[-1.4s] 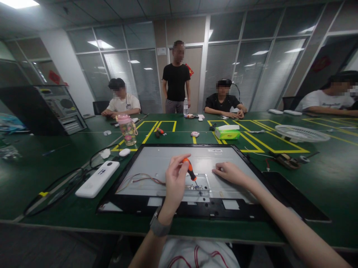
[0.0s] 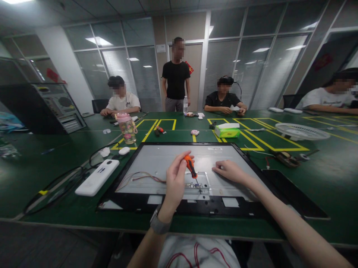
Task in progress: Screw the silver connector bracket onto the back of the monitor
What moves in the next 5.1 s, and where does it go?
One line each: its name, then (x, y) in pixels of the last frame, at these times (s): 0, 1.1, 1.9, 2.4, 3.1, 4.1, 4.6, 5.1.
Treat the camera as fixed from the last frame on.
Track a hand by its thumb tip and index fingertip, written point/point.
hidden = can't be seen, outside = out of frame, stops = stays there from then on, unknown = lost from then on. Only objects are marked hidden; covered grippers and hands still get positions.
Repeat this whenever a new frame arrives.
left hand: (185, 160)/(191, 154) (190, 162)/(190, 157) (186, 160)/(189, 153) (210, 185)/(196, 156) (192, 162)/(190, 156) (189, 161)/(190, 156) (189, 160)/(190, 154) (184, 158)/(189, 155)

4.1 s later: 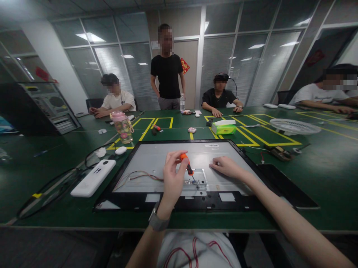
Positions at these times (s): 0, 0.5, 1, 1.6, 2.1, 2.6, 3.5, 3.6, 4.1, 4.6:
orange and black screwdriver: (189, 169) (189, 169) (188, 168) (189, 169) (175, 164) (170, 168) stops
left hand: (186, 158)/(187, 154) (185, 158)/(186, 152) (180, 156)/(185, 153) (185, 158)/(186, 153) (172, 156)/(167, 147) (170, 158)/(165, 150) (167, 156)/(171, 151) (163, 155)/(170, 151) (168, 156)/(170, 151) (171, 157)/(171, 151)

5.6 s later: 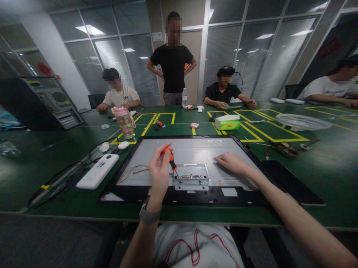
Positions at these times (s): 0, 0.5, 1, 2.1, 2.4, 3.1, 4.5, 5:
right hand: (214, 158)/(221, 168) (214, 159)/(221, 169) (214, 159)/(222, 169) (214, 160)/(223, 169) (214, 160)/(223, 168) (211, 174)/(197, 166) (208, 184)/(198, 165) (208, 184)/(198, 166)

